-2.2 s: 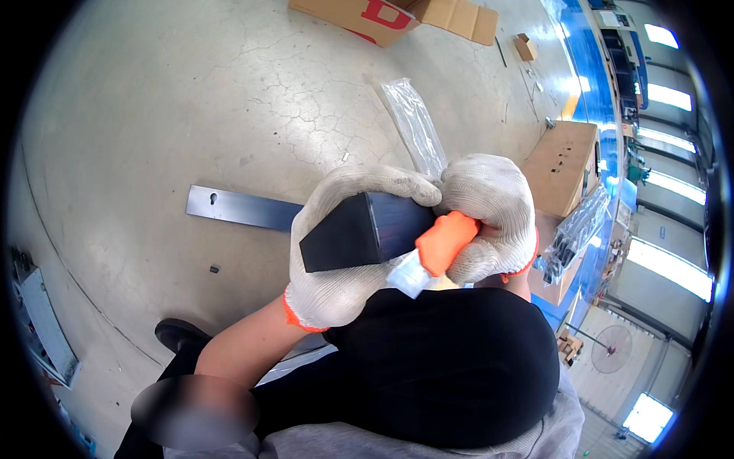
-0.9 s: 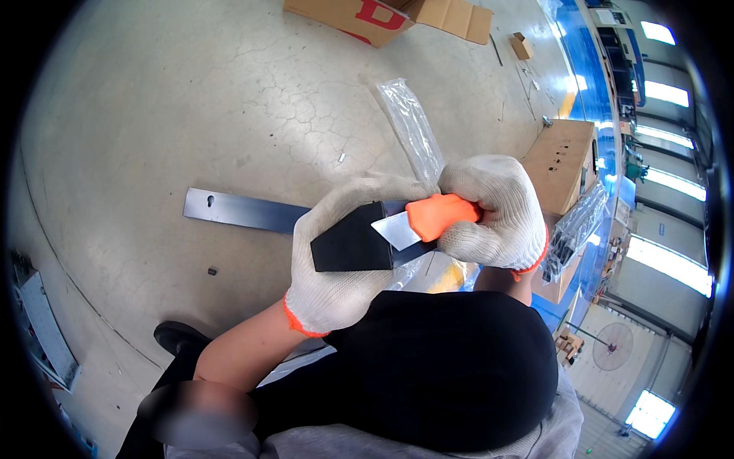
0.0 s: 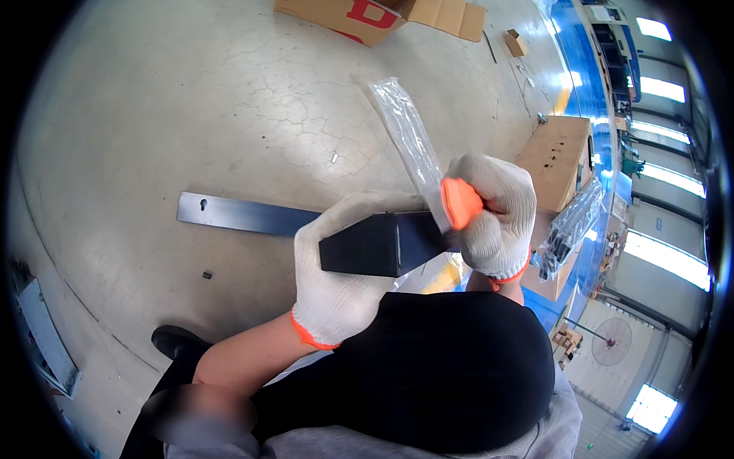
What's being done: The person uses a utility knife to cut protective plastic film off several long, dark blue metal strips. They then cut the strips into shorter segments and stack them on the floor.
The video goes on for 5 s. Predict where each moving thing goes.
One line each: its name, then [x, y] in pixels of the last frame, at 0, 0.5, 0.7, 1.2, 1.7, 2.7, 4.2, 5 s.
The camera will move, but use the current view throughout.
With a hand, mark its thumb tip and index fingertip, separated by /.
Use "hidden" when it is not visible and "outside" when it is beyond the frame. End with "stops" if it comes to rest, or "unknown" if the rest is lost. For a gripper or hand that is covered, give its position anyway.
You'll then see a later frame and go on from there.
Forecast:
orange utility knife: [461, 203] [453, 235] [453, 235] [450, 224] [435, 146] [470, 160] [516, 160] [433, 191]
dark blue metal strip marked AN05: [401, 241] [389, 251] [388, 249] [384, 246] [411, 246] [399, 247] [249, 149] [440, 188]
left hand: [399, 251]/[409, 204] [410, 241]/[420, 211] [413, 247]/[422, 209] [388, 252]/[401, 203] [401, 255]/[411, 216] [386, 240]/[403, 209] [91, 175]/[92, 168] outside/[479, 402]
right hand: [439, 225]/[448, 200] [441, 267]/[458, 213] [432, 272]/[459, 213] [419, 253]/[452, 214] [416, 169]/[443, 176] [418, 192]/[421, 167] [535, 144]/[512, 168] [453, 170]/[425, 180]

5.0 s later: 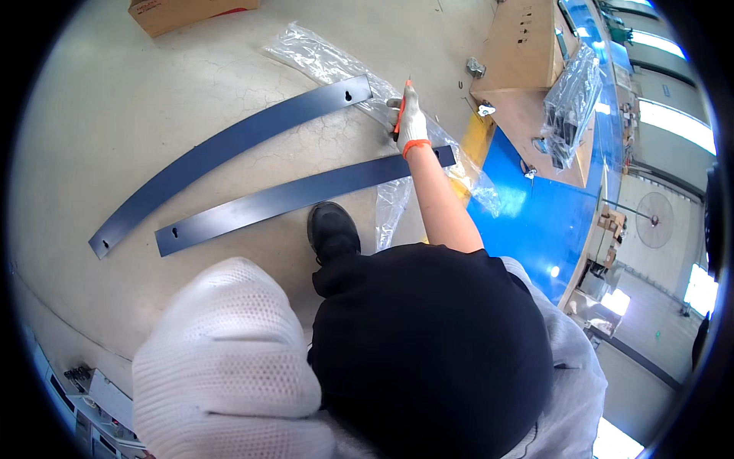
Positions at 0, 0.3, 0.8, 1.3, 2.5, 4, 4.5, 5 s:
orange utility knife: [401, 114] [406, 123] [413, 95] [514, 51] [387, 72] [380, 100] stops
dark blue metal strip marked AN05: [218, 147] [218, 147] [251, 124] [227, 113] [214, 128] hidden [162, 148] [192, 147]
left hand: outside/[351, 433] [343, 127]/[326, 110] [245, 138]/[248, 108] [185, 167]/[197, 127] [212, 151]/[200, 131] unknown
right hand: [412, 84]/[389, 106] [410, 96]/[393, 111] [411, 73]/[387, 84] [437, 51]/[427, 78] [363, 73]/[361, 89] [321, 113]/[298, 127] [339, 78]/[312, 84] [309, 125]/[312, 98]

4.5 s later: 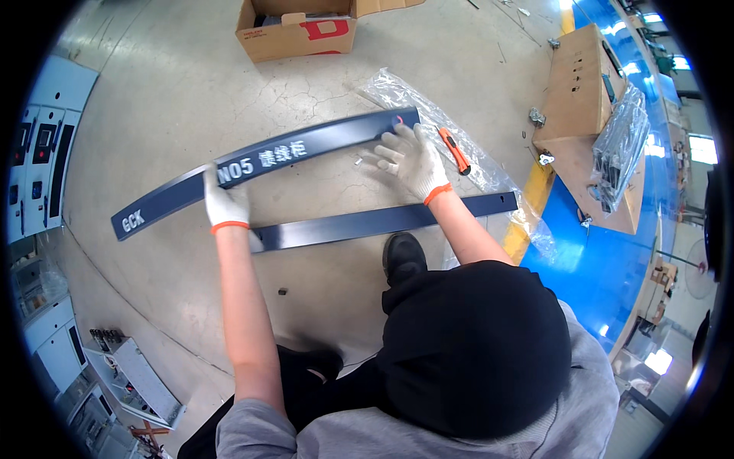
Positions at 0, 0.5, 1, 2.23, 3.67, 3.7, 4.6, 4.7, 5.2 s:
dark blue metal strip marked AN05: [255, 164] [285, 168] [295, 159] [295, 159] [282, 169] [271, 171] stops
dark blue metal strip marked AN02: [378, 221] [378, 221] [378, 221] [316, 199] [297, 190] [289, 193] [278, 196] stops
dark blue metal strip marked AN01: hidden hidden hidden hidden hidden hidden hidden [635, 149] [671, 145]
clear plastic sleeve: hidden hidden hidden hidden hidden hidden hidden [635, 149] [671, 145]
left hand: [207, 164]/[213, 162] [248, 173]/[253, 171] [300, 206]/[292, 195] [298, 216]/[292, 189] [318, 198]/[314, 144] [320, 200]/[318, 146] [377, 196]/[378, 151] [377, 193]/[378, 150] [415, 144]/[410, 119]
right hand: [418, 124]/[394, 127] [390, 163]/[394, 139] [371, 159]/[368, 126] [353, 206]/[361, 182] [410, 166]/[419, 145] [407, 172]/[415, 149] [613, 141]/[611, 148] [621, 145]/[618, 150] [620, 220]/[640, 210]

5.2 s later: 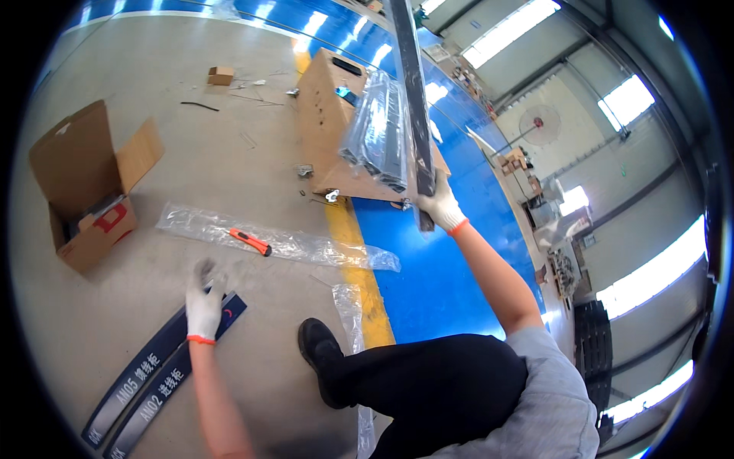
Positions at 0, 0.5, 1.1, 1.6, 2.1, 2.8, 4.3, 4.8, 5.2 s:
dark blue metal strip marked AN01: [415, 98] [181, 250] [191, 257] [225, 267] [261, 241] [223, 236] [236, 241] [187, 298] [213, 263]
clear plastic sleeve: [415, 98] hidden hidden hidden [223, 277] [124, 390] [157, 369] [146, 375] [198, 294]
left hand: [217, 276]/[203, 257] [65, 325]/[56, 284] [75, 360]/[73, 339] [71, 331]/[77, 332] [103, 338]/[113, 324] [121, 347]/[127, 339] [160, 335]/[165, 324] [116, 371]/[113, 356] [114, 367]/[110, 353]
right hand: [410, 191]/[424, 167] [368, 222]/[354, 192] [356, 208]/[353, 182] [383, 212]/[378, 189] [399, 170]/[388, 150] [501, 27]/[463, 19] outside [599, 30]/[546, 4] [554, 31]/[543, 53]

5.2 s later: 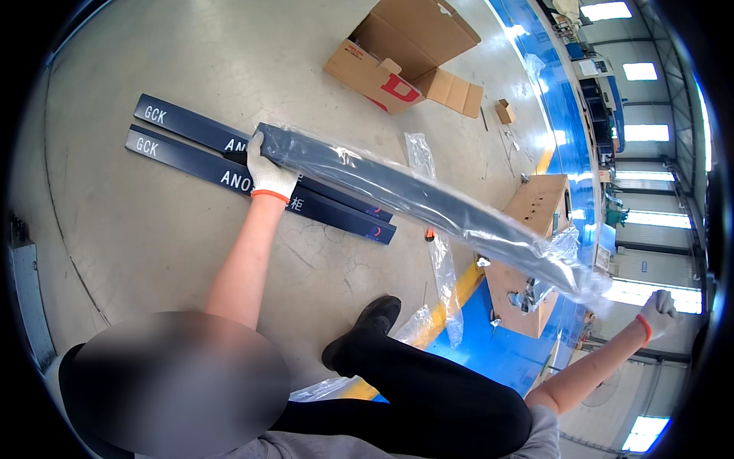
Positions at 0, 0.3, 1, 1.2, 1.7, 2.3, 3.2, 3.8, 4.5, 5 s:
dark blue metal strip marked AN01: [430, 203] [418, 217] [453, 190] [463, 192] [359, 154] [370, 126] [359, 105] [391, 133] [349, 119] [443, 214]
clear plastic sleeve: [447, 210] [423, 217] [477, 198] [506, 209] [545, 290] [449, 278] [447, 212] stops
clear plastic sleeve: [411, 328] [411, 328] [411, 328] [411, 328] [411, 328] [411, 328] [413, 328] [465, 333] hidden hidden
left hand: [263, 134]/[277, 126] [278, 132]/[289, 127] [292, 136]/[304, 129] [291, 136]/[308, 131] [197, 86]/[211, 78] [208, 87]/[188, 81] [201, 80]/[175, 78] [231, 65]/[215, 66] [195, 104]/[163, 90] [239, 85]/[260, 80]
right hand: [681, 305]/[667, 311] [640, 258]/[627, 274] [626, 269]/[619, 268] [658, 298]/[658, 291] [582, 370]/[583, 371] [470, 346]/[480, 351] [428, 275]/[448, 274] [493, 316]/[496, 314] [459, 192]/[469, 189] [527, 269]/[527, 263]

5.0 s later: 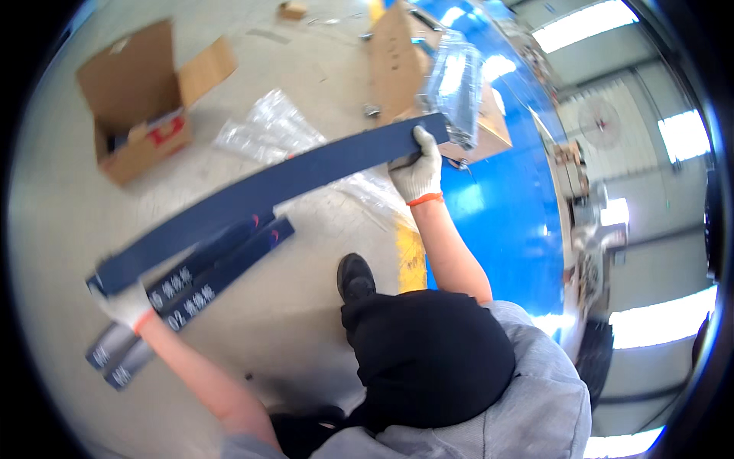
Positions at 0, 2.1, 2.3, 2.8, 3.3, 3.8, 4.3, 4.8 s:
dark blue metal strip marked AN01: [275, 184] [228, 423] [232, 424] [246, 413] [228, 434] [227, 444] [223, 440] [223, 438]
black plastic end cap: hidden [128, 298] [128, 292] [130, 318] [149, 415] [158, 426] [162, 424] [165, 417]
left hand: [90, 286]/[94, 262] [259, 449]/[251, 432] [262, 446]/[254, 429] [269, 442]/[261, 426] [240, 451]/[238, 421] [241, 449]/[227, 418] stops
right hand: [415, 128]/[409, 122] [131, 298]/[131, 285] [129, 290]/[128, 279] [132, 304]/[122, 298] [157, 398]/[147, 403] [169, 415]/[158, 418] [177, 417]/[154, 419] [183, 415]/[157, 413]

